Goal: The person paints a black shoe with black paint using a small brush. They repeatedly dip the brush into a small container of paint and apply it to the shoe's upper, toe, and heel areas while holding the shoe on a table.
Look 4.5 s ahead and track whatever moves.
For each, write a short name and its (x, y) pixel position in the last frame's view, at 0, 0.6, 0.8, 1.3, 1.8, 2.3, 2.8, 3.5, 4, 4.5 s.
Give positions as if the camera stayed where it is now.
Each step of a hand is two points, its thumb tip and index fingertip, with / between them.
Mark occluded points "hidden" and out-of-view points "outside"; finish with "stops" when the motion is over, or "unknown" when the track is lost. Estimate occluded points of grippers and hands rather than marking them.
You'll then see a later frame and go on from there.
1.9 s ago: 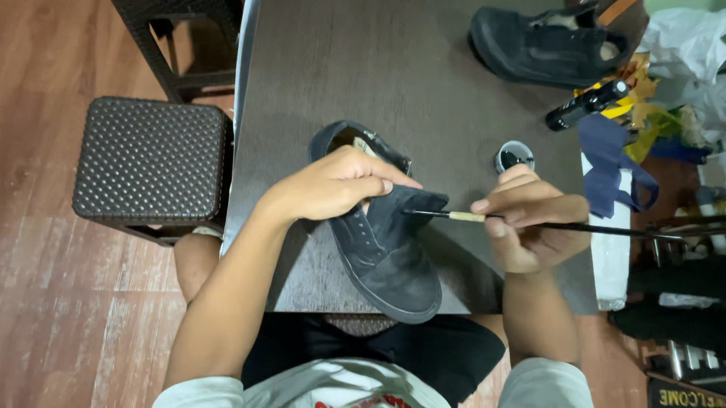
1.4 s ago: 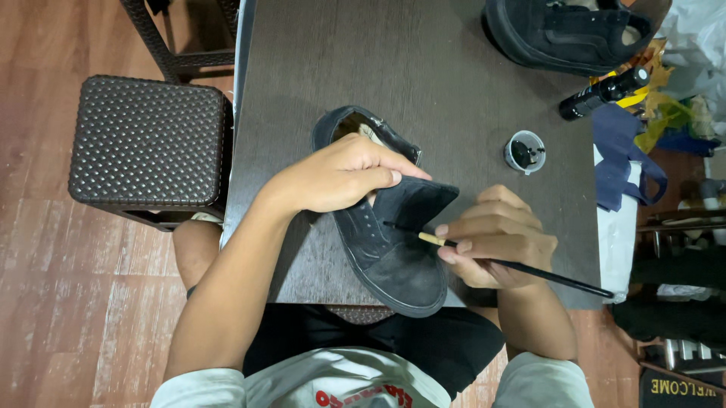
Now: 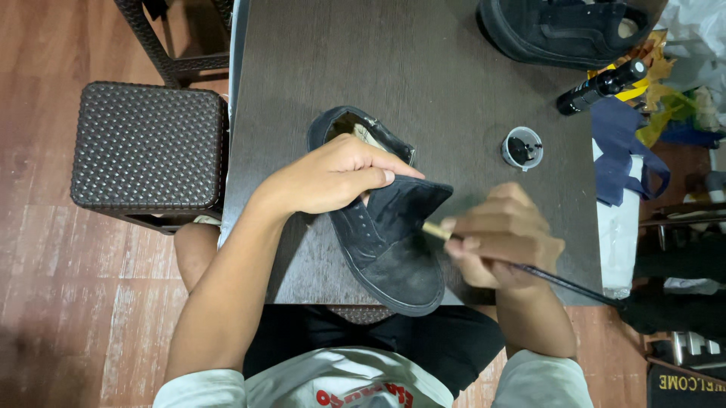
black sneaker: (380, 216) (381, 217) (384, 219) (383, 217) (384, 219) (384, 219) (385, 219) (389, 218) stops
thin black paintbrush: (508, 262) (506, 248) (476, 262) (493, 254) (479, 257) (481, 266) (509, 239) (505, 237) (690, 151) (634, 136)
left hand: (389, 177)/(425, 179) (390, 177)/(425, 180) (390, 180)/(425, 182) (390, 176)/(424, 179) (391, 176)/(424, 179) (390, 179)/(424, 180) (389, 176)/(422, 179) (390, 176)/(421, 182) (387, 177)/(414, 178) (379, 176)/(347, 186)
right hand: (447, 239)/(458, 248) (451, 218)/(456, 226) (423, 241)/(427, 249) (433, 231)/(441, 243) (436, 234)/(428, 239) (424, 240)/(425, 254) (454, 208)/(459, 202) (452, 214)/(453, 219) (663, 129)/(680, 140) (591, 132)/(602, 130)

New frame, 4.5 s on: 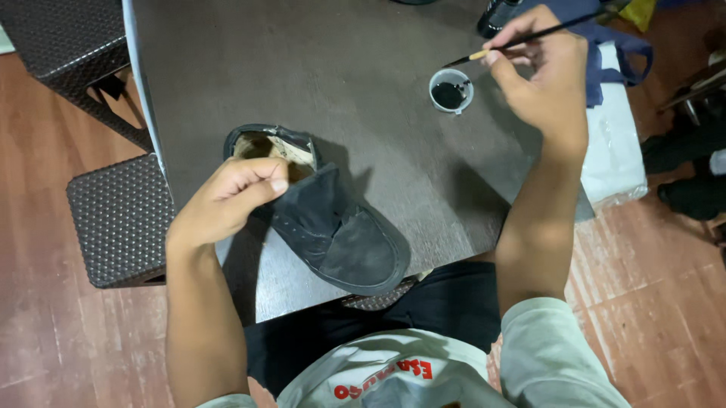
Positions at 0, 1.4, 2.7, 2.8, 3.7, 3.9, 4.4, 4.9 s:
thin black paintbrush: (533, 36) (498, 45) (415, 178) (418, 186) (405, 212) (391, 215) (398, 218) (382, 259)
left hand: (285, 179)/(257, 200) (283, 169)/(272, 186) (297, 167)/(291, 189) (299, 168)/(292, 188) (297, 168)/(294, 188) (300, 168)/(295, 188) (298, 167)/(294, 188) (296, 170)/(326, 167)
right hand: (492, 50)/(499, 44) (479, 66)/(476, 63) (367, 191)/(380, 187) (369, 206)/(374, 204) (348, 215)/(354, 212) (335, 213)/(342, 212) (346, 202)/(350, 206) (337, 216)/(342, 223)

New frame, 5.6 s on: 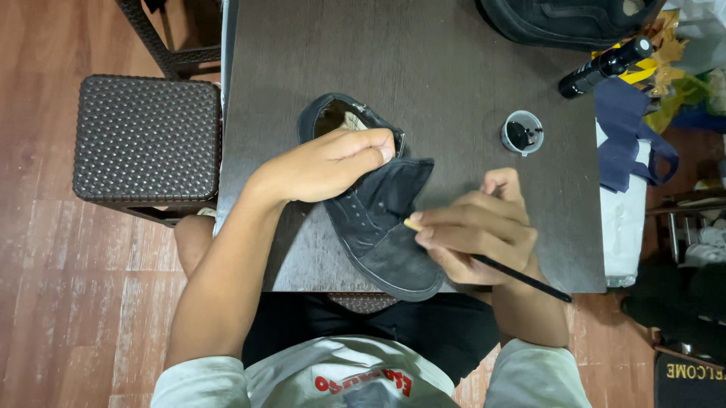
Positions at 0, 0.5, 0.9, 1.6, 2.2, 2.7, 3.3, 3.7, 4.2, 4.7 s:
thin black paintbrush: (478, 256) (494, 245) (480, 244) (470, 241) (456, 249) (468, 247) (459, 254) (475, 238) (470, 244) (484, 237)
left hand: (368, 154)/(394, 160) (371, 154)/(396, 157) (369, 153)/(399, 154) (371, 153)/(400, 154) (380, 149)/(380, 160) (387, 149)/(369, 169) (370, 152)/(398, 150) (369, 149)/(397, 155) (371, 151)/(397, 154) (376, 151)/(385, 158)
right hand: (420, 226)/(420, 236) (432, 209)/(432, 218) (421, 225)/(420, 234) (413, 212)/(417, 224) (402, 230)/(403, 239) (412, 208)/(414, 225) (418, 216)/(412, 229) (416, 217)/(417, 225) (423, 226)/(415, 230) (431, 214)/(428, 216)

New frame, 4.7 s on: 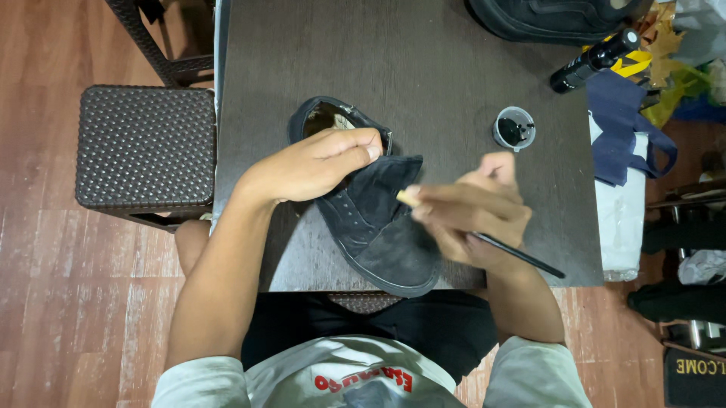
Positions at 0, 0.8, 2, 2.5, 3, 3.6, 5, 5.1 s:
black sneaker: (365, 201) (364, 200) (366, 203) (373, 203) (370, 202) (351, 200) (366, 192) (366, 192)
thin black paintbrush: (472, 231) (474, 226) (612, 123) (628, 120) (610, 112) (590, 102) (514, 206) (516, 203)
left hand: (366, 151)/(376, 157) (363, 151)/(389, 146) (374, 141)/(378, 176) (363, 134)/(382, 165) (355, 139)/(367, 161) (326, 149)/(314, 164) (380, 162)/(333, 170) (380, 162)/(333, 170)
right hand: (420, 210)/(418, 212) (424, 194)/(419, 191) (582, 96)/(589, 99) (593, 102)/(584, 113) unknown

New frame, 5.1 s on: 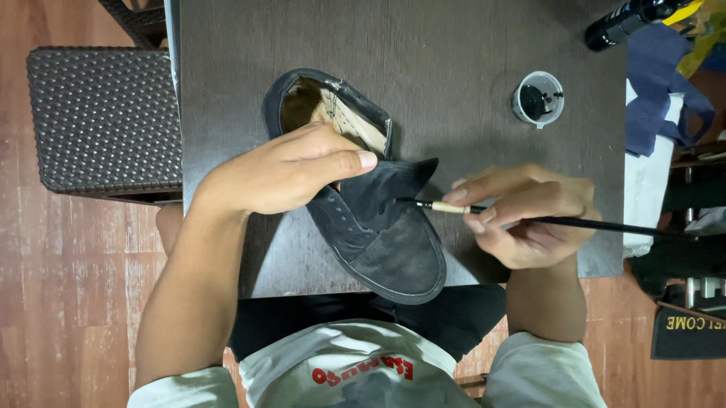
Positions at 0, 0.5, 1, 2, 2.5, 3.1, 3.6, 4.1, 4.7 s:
black sneaker: (357, 195) (357, 195) (359, 196) (360, 197) (357, 196) (360, 196) (366, 202) (368, 209) (371, 211)
thin black paintbrush: (544, 220) (537, 229) (542, 223) (532, 229) (519, 241) (515, 231) (704, 104) (646, 84) (625, 84)
left hand: (374, 157)/(316, 169) (372, 157)/(313, 169) (372, 157)/(313, 168) (368, 157)/(314, 169) (353, 153)/(355, 194) (356, 155)/(352, 179) (331, 143)/(359, 151) (329, 196)/(368, 185) (329, 207)/(372, 196)
right hand: (467, 218)/(486, 218) (468, 234)/(469, 226) (474, 219)/(479, 217) (465, 236)/(465, 229) (446, 236)/(446, 238) (451, 234)/(452, 238) (680, 85)/(705, 94) (613, 84)/(621, 84) (591, 86)/(597, 82)

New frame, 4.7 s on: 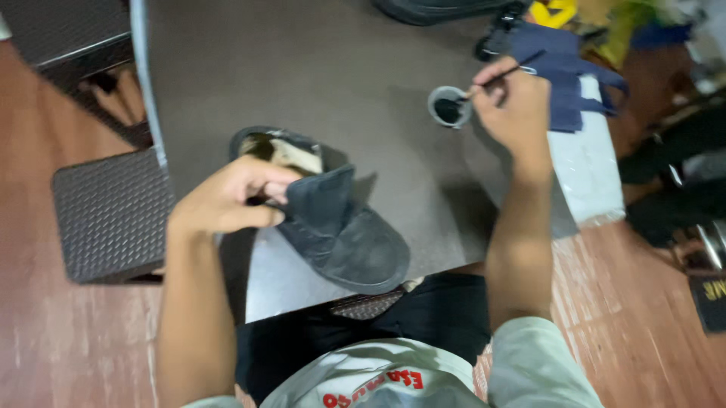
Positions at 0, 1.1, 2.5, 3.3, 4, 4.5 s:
thin black paintbrush: (501, 76) (453, 224) (402, 229) (395, 239) (398, 228) (392, 232)
left hand: (285, 219)/(318, 203) (288, 189)/(322, 200) (277, 180)/(304, 197) (279, 179)/(314, 177) (289, 180)/(316, 170) (288, 179)/(316, 173)
right hand: (479, 84)/(481, 80) (419, 202)/(437, 216) (364, 211)/(374, 222) (359, 221)/(363, 228) (357, 212)/(360, 221) (351, 218)/(355, 226)

